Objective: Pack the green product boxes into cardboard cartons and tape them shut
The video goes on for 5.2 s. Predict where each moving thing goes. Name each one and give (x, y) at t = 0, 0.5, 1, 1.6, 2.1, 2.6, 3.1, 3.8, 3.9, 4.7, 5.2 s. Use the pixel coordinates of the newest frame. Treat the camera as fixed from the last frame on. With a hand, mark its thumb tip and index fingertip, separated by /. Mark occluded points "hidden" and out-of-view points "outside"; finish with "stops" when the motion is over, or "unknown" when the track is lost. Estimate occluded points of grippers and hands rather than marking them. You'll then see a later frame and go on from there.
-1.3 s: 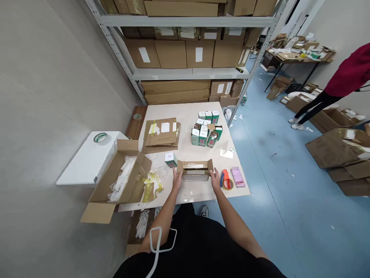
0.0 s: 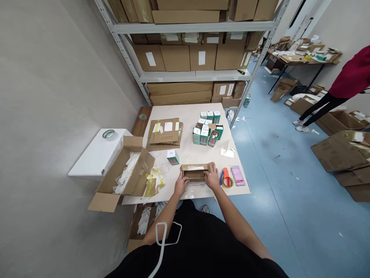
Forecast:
small cardboard carton: (196, 173) (191, 176) (178, 186) (147, 200) (140, 207) (142, 206) (152, 193) (190, 167) (193, 166) (196, 170) (196, 170)
green product box: (173, 157) (173, 157) (173, 157) (173, 157) (173, 157) (173, 157) (173, 157) (173, 157) (173, 157) (171, 156) (163, 159)
handful of white packing strips: hidden hidden hidden hidden hidden (117, 180) (118, 174) (189, 166) (190, 165) (167, 162) (167, 162)
left hand: (188, 180)/(190, 180) (183, 187)/(184, 187) (169, 202)/(171, 201) (138, 221)/(142, 219) (128, 233)/(130, 230) (130, 231)/(133, 229) (145, 212)/(148, 210) (184, 179)/(186, 177) (186, 176)/(188, 175) (168, 158)/(167, 152) (160, 158)/(157, 154)
right hand: (206, 176)/(203, 173) (199, 177)/(195, 170) (179, 176)/(177, 174) (136, 187)/(133, 182) (133, 180)/(132, 183) (130, 177)/(127, 178) (135, 172)/(121, 175) (199, 169)/(191, 164) (200, 167)/(193, 160) (171, 155)/(173, 152) (164, 157)/(164, 157)

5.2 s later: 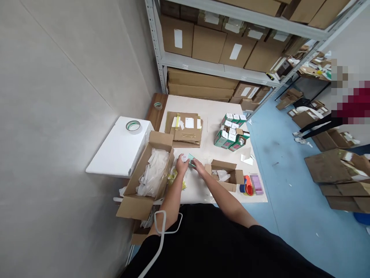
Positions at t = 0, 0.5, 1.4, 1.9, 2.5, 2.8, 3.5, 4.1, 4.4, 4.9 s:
small cardboard carton: (223, 176) (223, 176) (223, 176) (223, 172) (220, 171) (221, 171) (223, 172) (207, 175) (183, 186) (181, 189)
green product box: (188, 160) (211, 157) (225, 173) (222, 171) (221, 171) (221, 171) (223, 173) (205, 179) (186, 188) (183, 189)
left hand: (188, 159)/(184, 154) (200, 156)/(197, 151) (218, 180)/(217, 170) (217, 182)/(217, 179) (217, 181)/(216, 180) (218, 180)/(217, 180) (219, 180)/(219, 178) (206, 188)/(207, 189) (185, 202)/(187, 201) (181, 205)/(183, 205)
right hand: (194, 159)/(190, 158) (222, 160)/(223, 155) (234, 176)/(236, 167) (233, 177)/(229, 170) (232, 177)/(230, 173) (234, 176)/(232, 173) (234, 178)/(231, 176) (211, 169)/(207, 162) (170, 169)/(163, 160) unknown

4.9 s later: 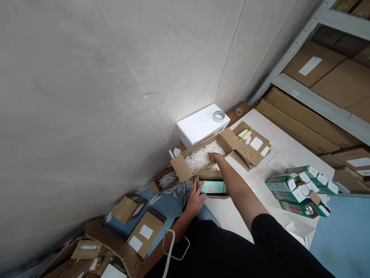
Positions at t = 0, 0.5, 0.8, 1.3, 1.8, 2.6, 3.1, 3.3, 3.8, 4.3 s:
small cardboard carton: (212, 185) (212, 183) (212, 184) (216, 183) (216, 183) (247, 200) (243, 202) stops
green product box: (213, 187) (212, 185) (213, 186) (216, 185) (216, 185) (243, 201) stops
handful of white packing strips: hidden hidden hidden hidden (220, 148) (244, 203) (240, 206) stops
left hand: (205, 196)/(206, 198) (206, 195)/(206, 197) (206, 196)/(207, 198) (208, 196)/(210, 198) (208, 195)/(210, 197) (239, 206)/(238, 205) (233, 194)/(226, 181) (234, 194)/(230, 184) (222, 202)/(234, 193) (223, 199)/(233, 193)

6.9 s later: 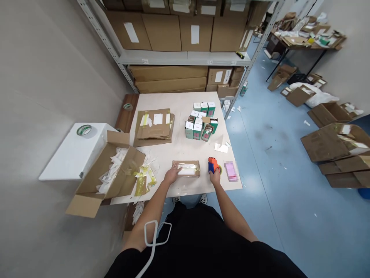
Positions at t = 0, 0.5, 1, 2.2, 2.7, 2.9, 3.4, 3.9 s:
orange and blue tape dispenser: (213, 165) (190, 166) (189, 169) (189, 169) (190, 168) (189, 168) (189, 168) (192, 169)
left hand: (179, 172)/(183, 168) (181, 177)/(183, 168) (183, 162)/(185, 158) (166, 166)/(168, 167) (173, 167)/(174, 169) (176, 166)/(175, 170) (174, 165)/(175, 166) (182, 167)/(180, 168)
right hand: (210, 170)/(212, 167) (186, 175)/(186, 167) (186, 177)/(186, 168) (186, 168)/(194, 169) (187, 168)/(196, 168) (187, 168)/(195, 168) (189, 168)/(194, 167) (191, 170)/(197, 168)

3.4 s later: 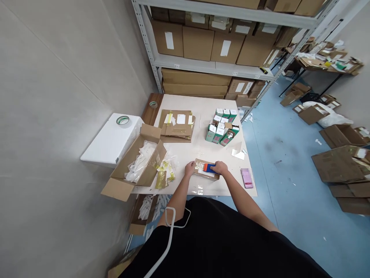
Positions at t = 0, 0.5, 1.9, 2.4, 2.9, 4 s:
small cardboard carton: (206, 170) (210, 172) hidden (195, 168) (196, 170) (214, 170)
orange and blue tape dispenser: (209, 168) (213, 169) (226, 174) (201, 167) (200, 166) (241, 177)
left hand: (195, 163)/(196, 165) (202, 166)/(199, 167) unknown
right hand: (210, 167)/(215, 168) (212, 169)/(218, 169) (227, 173)/(233, 177) (203, 166)/(208, 169) (201, 165)/(207, 167) (240, 175)/(247, 178)

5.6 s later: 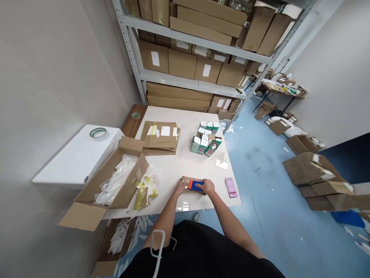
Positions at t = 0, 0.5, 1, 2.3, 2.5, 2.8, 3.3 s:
small cardboard carton: (193, 185) (198, 186) (198, 185) (180, 181) (178, 183) (181, 181) (182, 181)
orange and blue tape dispenser: (196, 185) (207, 187) (223, 189) (184, 177) (182, 178) (197, 179) (206, 183)
left hand: (187, 180)/(185, 177) (191, 181)/(189, 178) (192, 180)/(188, 177) (177, 171)/(175, 171) (175, 172)/(174, 173) (176, 174)/(176, 176) (176, 174)/(176, 176)
right hand: (196, 184)/(201, 185) (206, 185)/(211, 187) (225, 189)/(231, 192) (184, 176)/(190, 178) (182, 176)/(188, 177) (196, 178)/(202, 181) (206, 181)/(213, 185)

